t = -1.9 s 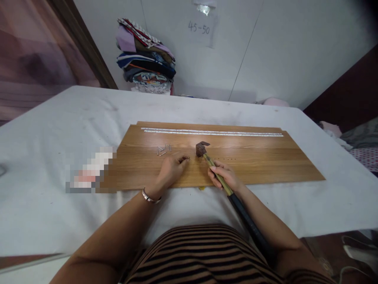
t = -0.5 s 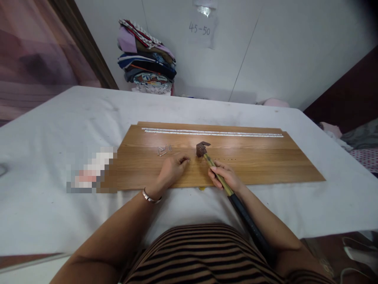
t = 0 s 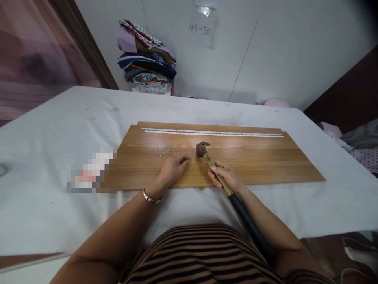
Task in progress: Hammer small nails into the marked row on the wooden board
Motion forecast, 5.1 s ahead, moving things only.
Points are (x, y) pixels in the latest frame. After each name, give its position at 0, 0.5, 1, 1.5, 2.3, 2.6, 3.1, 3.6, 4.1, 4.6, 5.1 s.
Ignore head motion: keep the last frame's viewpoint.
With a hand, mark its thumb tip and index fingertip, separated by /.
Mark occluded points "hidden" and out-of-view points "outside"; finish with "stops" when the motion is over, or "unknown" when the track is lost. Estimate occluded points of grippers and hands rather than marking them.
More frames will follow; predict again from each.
left hand: (187, 161)/(190, 162) (187, 161)/(190, 162) (188, 161)/(190, 162) (188, 161)/(190, 162) (188, 160)/(190, 162) (187, 161)/(190, 162) (187, 161)/(190, 162) (187, 161)/(190, 162) (187, 159)/(191, 160) (178, 154)/(180, 154) (179, 156)/(182, 157)

